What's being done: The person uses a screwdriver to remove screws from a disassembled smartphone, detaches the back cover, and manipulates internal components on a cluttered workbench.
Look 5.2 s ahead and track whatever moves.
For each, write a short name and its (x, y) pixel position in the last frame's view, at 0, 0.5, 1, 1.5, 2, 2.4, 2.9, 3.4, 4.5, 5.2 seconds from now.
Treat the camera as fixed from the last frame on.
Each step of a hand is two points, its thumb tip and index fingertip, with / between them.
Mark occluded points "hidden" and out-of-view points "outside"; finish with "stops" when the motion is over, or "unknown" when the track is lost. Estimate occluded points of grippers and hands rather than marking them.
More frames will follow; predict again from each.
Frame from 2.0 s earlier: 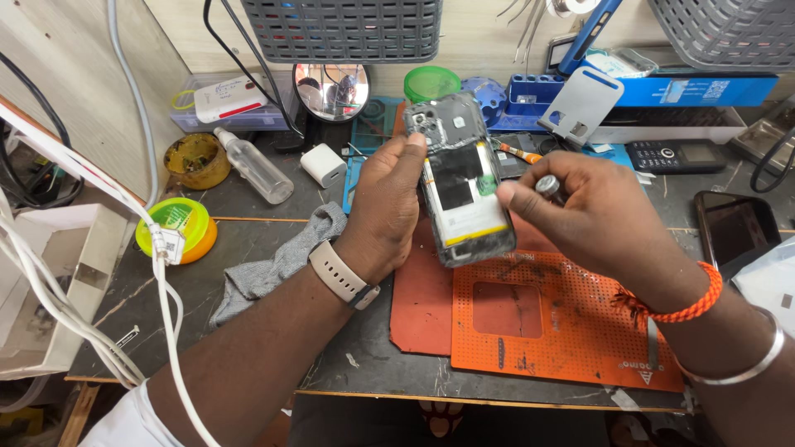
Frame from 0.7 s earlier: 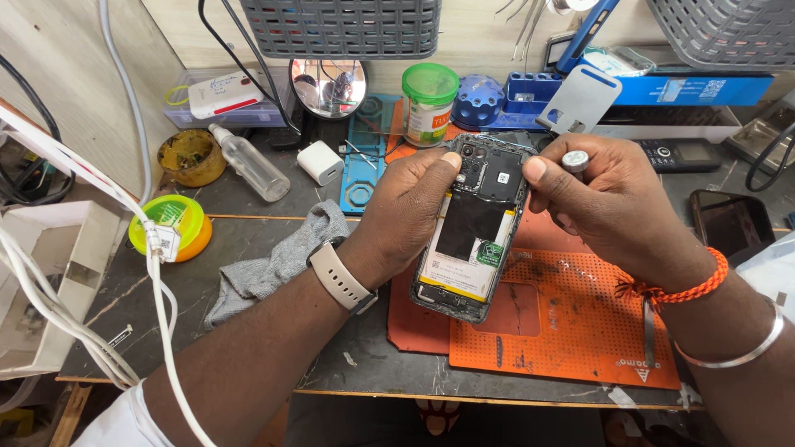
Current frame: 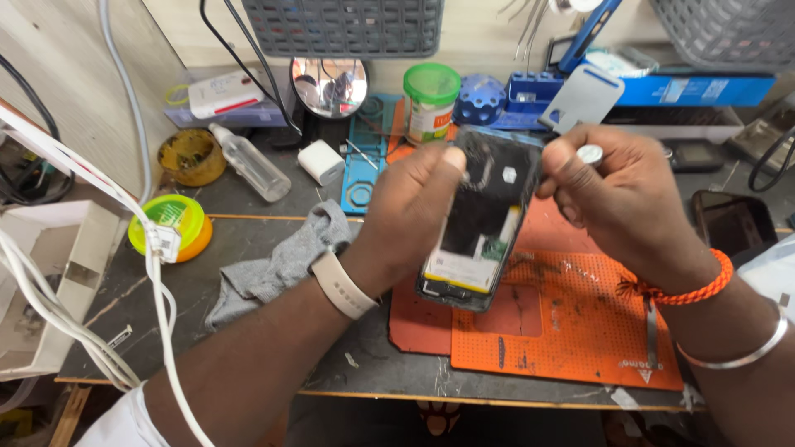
opened smartphone with exposed battery: (479, 221) (446, 191) (477, 223) (440, 196) (484, 289) (473, 301) (481, 287) (469, 252) (410, 172) (409, 175)
silver precision screwdriver: (589, 158) (605, 147) (567, 168) (592, 159) (538, 196) (533, 205) (544, 192) (546, 186) (470, 145) (471, 141)
left hand: (459, 156)/(471, 181) (413, 121)/(446, 133) (464, 163)/(483, 171) (408, 123)/(450, 130) (501, 215)/(500, 236) (498, 235)/(489, 263) (498, 220)/(503, 255) (472, 183)/(484, 213) (378, 111)/(383, 137) (380, 114)/(385, 147)
right hand: (558, 152)/(548, 180) (582, 125)/(562, 155) (536, 164)/(526, 186) (576, 139)/(544, 170) (518, 191)/(518, 227) (507, 214)/(519, 246) (518, 199)/(519, 227) (515, 184)/(533, 223) (453, 175)/(467, 165) (457, 173)/(466, 160)

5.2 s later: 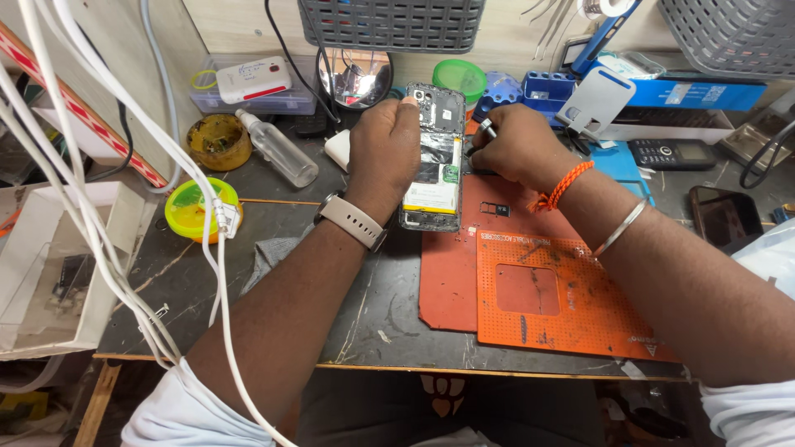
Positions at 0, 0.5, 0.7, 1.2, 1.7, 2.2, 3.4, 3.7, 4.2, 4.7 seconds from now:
opened smartphone with exposed battery: (434, 159) (433, 160) (440, 160) (469, 166) (493, 128) (489, 112) (520, 129) (523, 128) (513, 146) (516, 168)
silver precision screwdriver: (489, 130) (544, 161) (561, 157) (569, 149) (559, 155) (561, 156) (587, 141) (593, 142) (587, 152) (597, 139)
small black camera cover: hidden (495, 160) (511, 159) (531, 162) hidden hidden hidden hidden hidden hidden
left hand: (410, 99)/(411, 131) (412, 99)/(410, 129) (421, 101)/(423, 130) (443, 108)/(465, 125) (468, 123)/(475, 147) (484, 146)/(484, 153) (499, 166)/(496, 188) (476, 131)/(488, 142) (480, 135)/(485, 153) (476, 127)/(487, 140)
right hand: (474, 161)/(483, 149) (506, 165)/(503, 159) (523, 166)/(519, 158) (541, 139)/(538, 168) (533, 155)/(524, 174) (536, 159)/(534, 183) (561, 137)/(557, 150) (564, 142)/(566, 155) (575, 133)/(552, 151) (562, 136)/(552, 148)

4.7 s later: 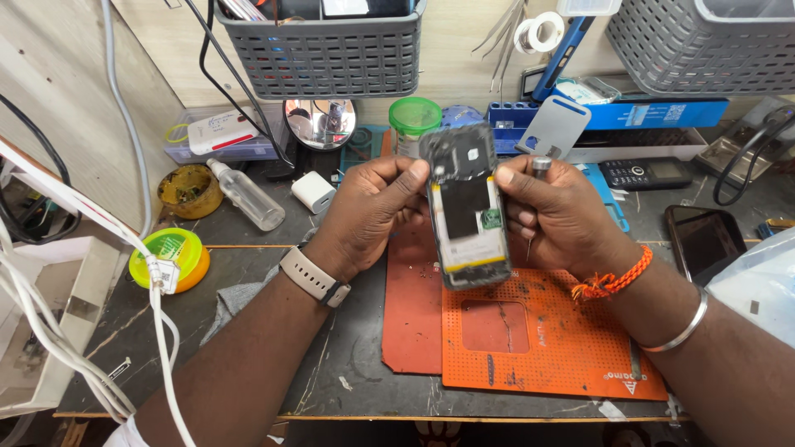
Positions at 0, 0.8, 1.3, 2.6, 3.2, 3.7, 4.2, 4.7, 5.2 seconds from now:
opened smartphone with exposed battery: (465, 206) (474, 251) (480, 252) (501, 231) (489, 237) (470, 227) (453, 213) (440, 196) (431, 187)
silver precision screwdriver: (539, 174) (537, 184) (554, 170) (507, 197) (520, 189) (545, 211) (535, 215) (544, 204) (544, 181)
left hand: (420, 170)/(434, 181) (431, 179)/(441, 197) (442, 184)/(453, 213) (458, 207)/(427, 133) (451, 204)/(446, 201) (451, 201)/(439, 194) (438, 183)/(428, 181) (412, 163)/(407, 164) (388, 151)/(392, 165)
right hand: (505, 172)/(499, 184) (507, 177)/(507, 194) (518, 166)/(515, 191) (482, 210)/(479, 228) (489, 188)/(467, 215) (480, 224)/(485, 204) (482, 212)/(495, 193) (490, 196)/(503, 176) (498, 183)/(488, 147)

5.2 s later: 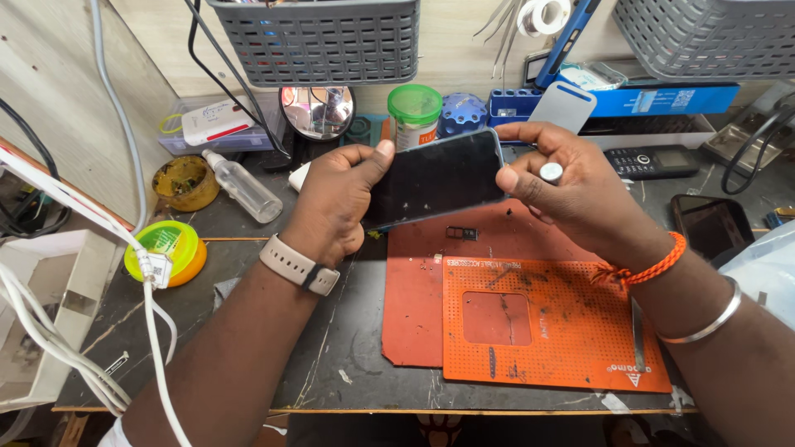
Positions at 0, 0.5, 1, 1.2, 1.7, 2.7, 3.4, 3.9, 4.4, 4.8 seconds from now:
opened smartphone with exposed battery: (434, 180) (444, 181) (443, 181) (438, 186) (435, 189) (437, 190) (454, 166) (449, 173) (453, 171) (443, 168)
silver precision screwdriver: (550, 174) (553, 167) (535, 194) (518, 213) (511, 218) (489, 244) (549, 184) (544, 187) (545, 181) (538, 202)
left hand: (389, 143)/(394, 158) (406, 170)/(405, 162) (404, 170)/(407, 159) (411, 175)/(412, 161) (412, 175)/(411, 160) (426, 184)/(420, 163) (385, 132)/(411, 161) (417, 165)/(419, 163) (419, 155)/(426, 153) (422, 179)/(423, 144)
right hand: (502, 176)/(492, 139) (512, 173)/(498, 150) (480, 201)/(495, 162) (479, 209)/(482, 180) (469, 211)/(468, 184) (447, 232)/(452, 203) (495, 187)/(493, 180) (506, 176)/(493, 181) (507, 172)/(497, 180) (516, 155)/(497, 167)

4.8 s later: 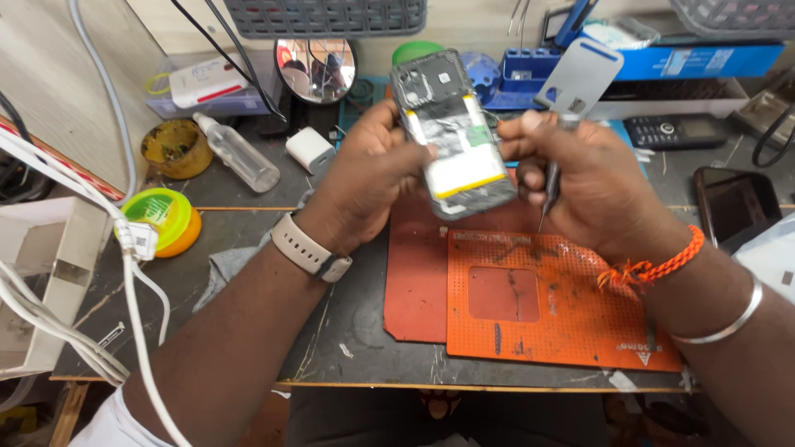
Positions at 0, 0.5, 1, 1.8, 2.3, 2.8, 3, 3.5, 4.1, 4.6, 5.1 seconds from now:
opened smartphone with exposed battery: (452, 135) (401, 134) (472, 258) (475, 294) (468, 294) stops
silver precision screwdriver: (554, 174) (517, 160) (552, 138) (549, 149) (530, 158) (524, 163) (531, 160) (529, 160) (525, 157) (529, 141) (524, 145)
left hand: (429, 147)/(430, 109) (377, 130)/(378, 130) (483, 232)/(485, 174) (486, 258)/(467, 229) (477, 219)/(471, 214) (473, 219)/(460, 214) (471, 216)/(460, 210) (467, 217)/(459, 210) (469, 212)/(461, 209) (452, 207)/(443, 205) (452, 213)/(443, 211)
right hand: (533, 121)/(511, 135) (511, 147)/(517, 118) (542, 115)/(555, 101) (545, 126)/(558, 109) (531, 134)/(542, 116) (521, 152)/(542, 134) (525, 148)/(549, 132) (524, 145)/(546, 129) (511, 164)/(527, 122) (512, 156)/(516, 135) (498, 166)/(498, 143)

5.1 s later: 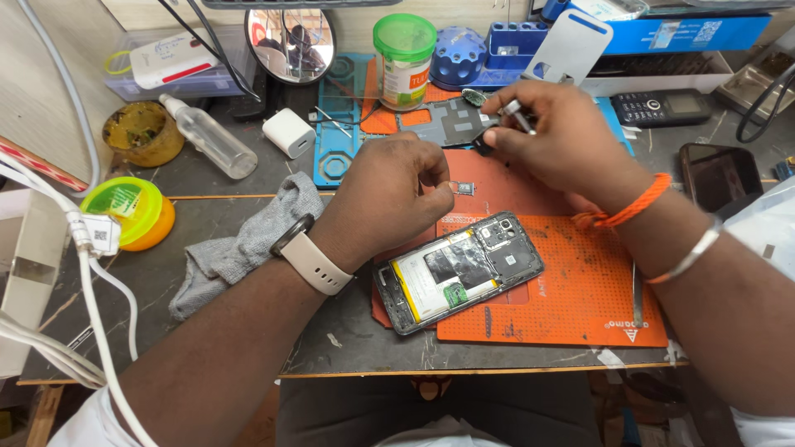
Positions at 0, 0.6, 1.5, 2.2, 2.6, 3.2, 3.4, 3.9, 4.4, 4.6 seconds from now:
silver precision screwdriver: (519, 118) (530, 175) (526, 117) (523, 119) (521, 168) (510, 182) (508, 182) (525, 152) stops
small black camera cover: (484, 144) (499, 227) (482, 186) stops
left hand: (445, 191)/(435, 189) (447, 196)/(439, 191) (456, 168)/(449, 163) (459, 173)/(449, 166) (444, 190)/(433, 175) (445, 192)/(433, 179) (443, 188)/(431, 178) (468, 224)/(472, 202) (470, 217)/(459, 206) (470, 215)/(461, 203)
right hand: (492, 141)/(491, 116) (502, 213)/(518, 216) (537, 95)/(545, 76) (514, 117)/(536, 88) (499, 186)/(512, 157) (487, 205)/(496, 176) (487, 207)/(495, 178) (509, 161)/(526, 128) (510, 160)/(529, 128) (510, 157)/(531, 123)

